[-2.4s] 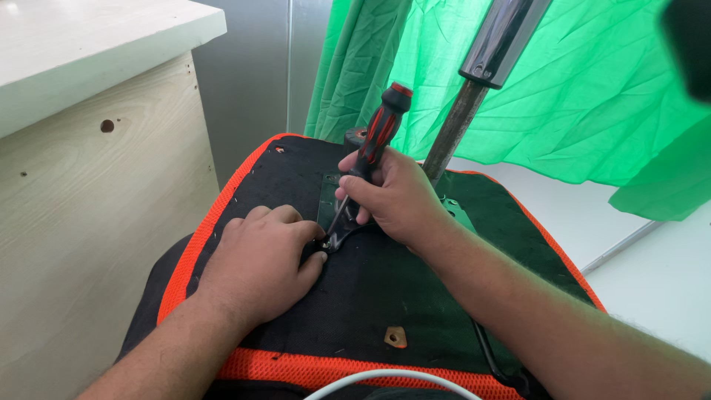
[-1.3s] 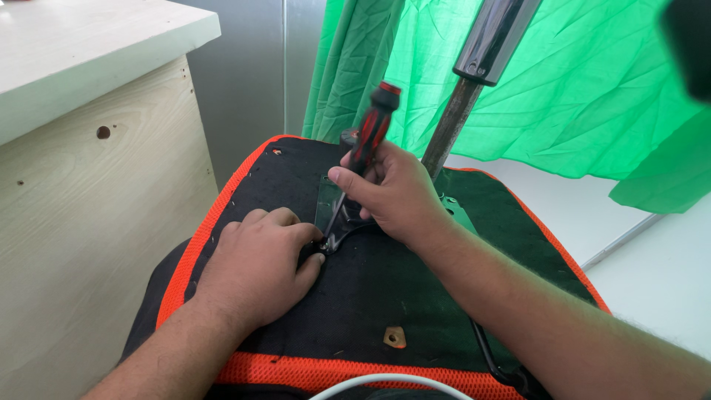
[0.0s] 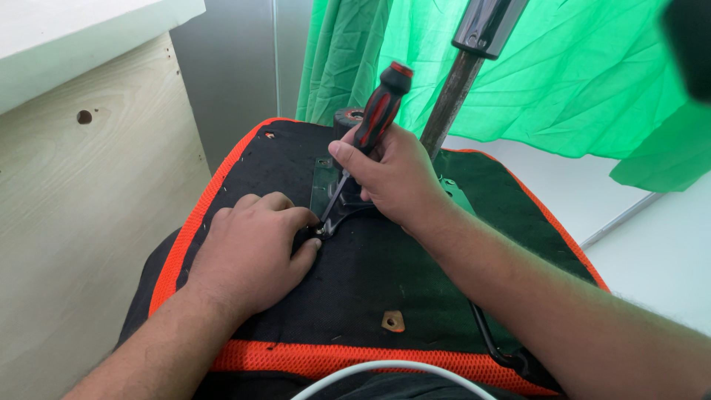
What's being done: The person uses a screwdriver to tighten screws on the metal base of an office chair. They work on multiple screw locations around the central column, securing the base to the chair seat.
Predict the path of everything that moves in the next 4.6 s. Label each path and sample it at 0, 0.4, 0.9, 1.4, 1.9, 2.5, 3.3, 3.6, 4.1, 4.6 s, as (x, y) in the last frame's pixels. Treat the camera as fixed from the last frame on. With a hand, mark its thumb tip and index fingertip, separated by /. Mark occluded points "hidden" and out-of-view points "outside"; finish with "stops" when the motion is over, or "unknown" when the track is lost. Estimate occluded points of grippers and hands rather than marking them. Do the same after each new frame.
left hand: (314, 245)/(313, 221) (317, 244)/(314, 221) (307, 242)/(314, 222) (313, 231)/(313, 223) stops
right hand: (337, 148)/(347, 152) (344, 149)/(346, 136) (342, 148)/(347, 130) (354, 147)/(346, 132) (341, 149)/(349, 133) (342, 145)/(353, 144) (360, 143)/(349, 128) (345, 142)/(350, 131) (345, 142)/(350, 143) (344, 149)/(351, 130)

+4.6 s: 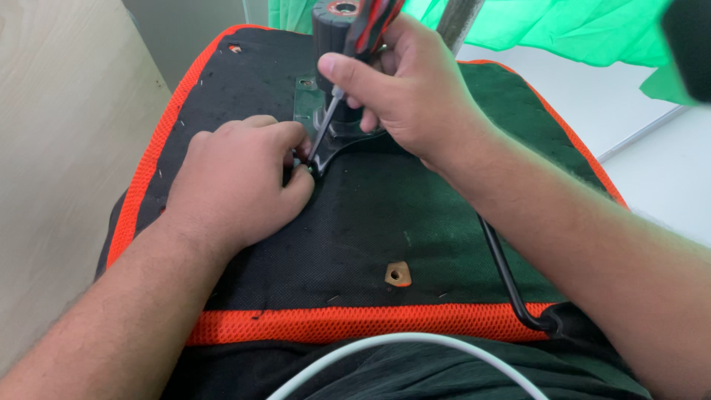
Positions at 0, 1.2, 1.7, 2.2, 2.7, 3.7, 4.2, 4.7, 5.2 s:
red and black screwdriver: (361, 44) (412, 84) (401, 94) (433, 85) (422, 79) (404, 76) (411, 84) (410, 86) (387, 69)
right hand: (325, 64)/(334, 39) (415, 64)/(410, 81) (406, 81)/(404, 98) (457, 58)/(440, 61) (437, 54)/(426, 58) (406, 40)/(402, 60) (420, 65)/(412, 71) (419, 71)/(413, 52) (380, 66)/(382, 29)

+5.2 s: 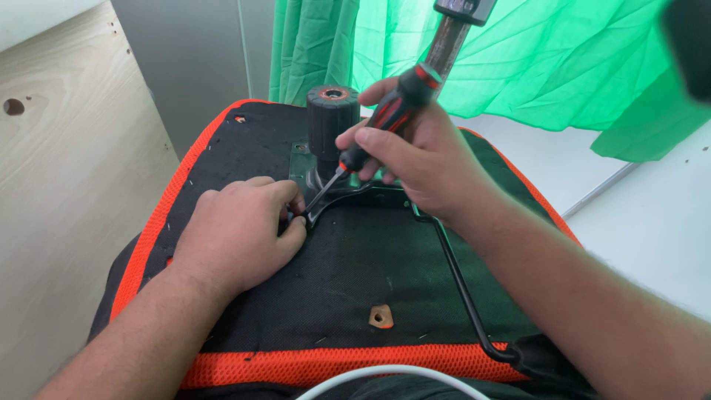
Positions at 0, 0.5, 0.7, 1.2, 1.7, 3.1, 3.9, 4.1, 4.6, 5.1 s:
red and black screwdriver: (372, 136) (335, 120) (352, 121) (355, 119) (353, 119) (355, 120) (362, 122) (363, 124) (357, 123) (358, 122)
right hand: (366, 135)/(367, 105) (313, 97)/(327, 77) (339, 99)/(351, 83) (330, 136)/(343, 109) (327, 133)/(339, 111) (332, 131)/(346, 111) (339, 124)/(354, 118) (342, 125)/(356, 121) (335, 127)/(353, 114) (336, 125)/(352, 113)

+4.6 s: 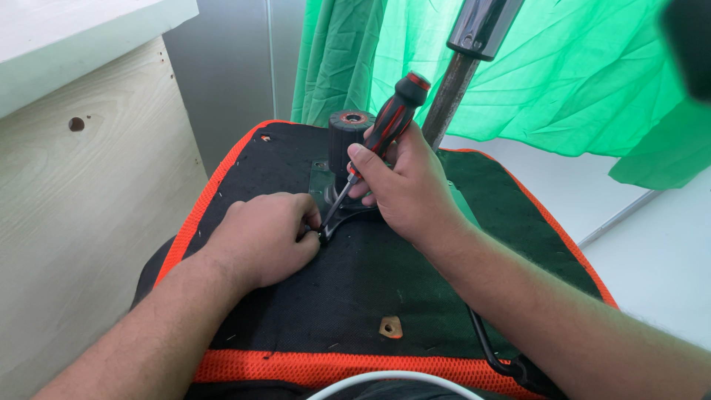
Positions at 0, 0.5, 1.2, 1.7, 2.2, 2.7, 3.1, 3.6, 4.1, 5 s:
red and black screwdriver: (374, 144) (376, 144) (379, 144) (383, 151) (386, 150) (384, 150) (378, 151) (360, 153) (369, 152) (346, 148)
right hand: (355, 148)/(371, 136) (356, 146)/(370, 135) (360, 144)/(373, 137) (365, 150)/(375, 145) (369, 151)/(384, 145) (364, 150)/(378, 143) (355, 160)/(372, 140) (342, 170)/(359, 131) (353, 170)/(369, 136) (331, 159)/(331, 131)

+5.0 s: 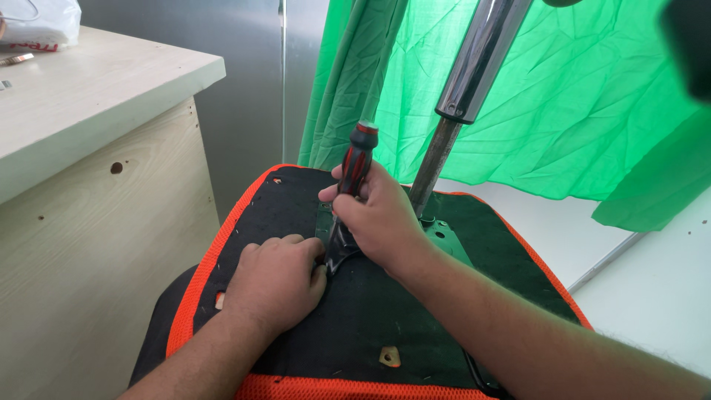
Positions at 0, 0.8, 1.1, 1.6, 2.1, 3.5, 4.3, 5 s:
red and black screwdriver: (350, 189) (372, 195) (370, 196) (370, 197) (369, 192) (371, 195) (374, 192) (376, 192)
right hand: (337, 198)/(338, 174) (351, 203)/(366, 178) (346, 204)/(366, 183) (342, 205)/(361, 186) (350, 208)/(361, 191) (353, 206)/(354, 184) (358, 194)/(359, 198) (364, 192)/(368, 194)

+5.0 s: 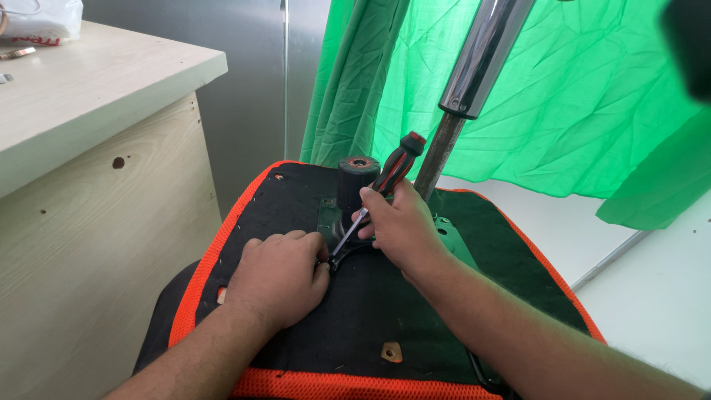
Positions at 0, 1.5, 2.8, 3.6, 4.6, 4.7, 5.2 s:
red and black screwdriver: (379, 189) (389, 194) (381, 180) (372, 182) (363, 190) stops
right hand: (366, 188)/(370, 191) (372, 190)/(380, 192) (364, 179)/(369, 182) (355, 185)/(360, 175) (360, 203)/(353, 178) (353, 207)/(352, 179) (348, 206)/(352, 174)

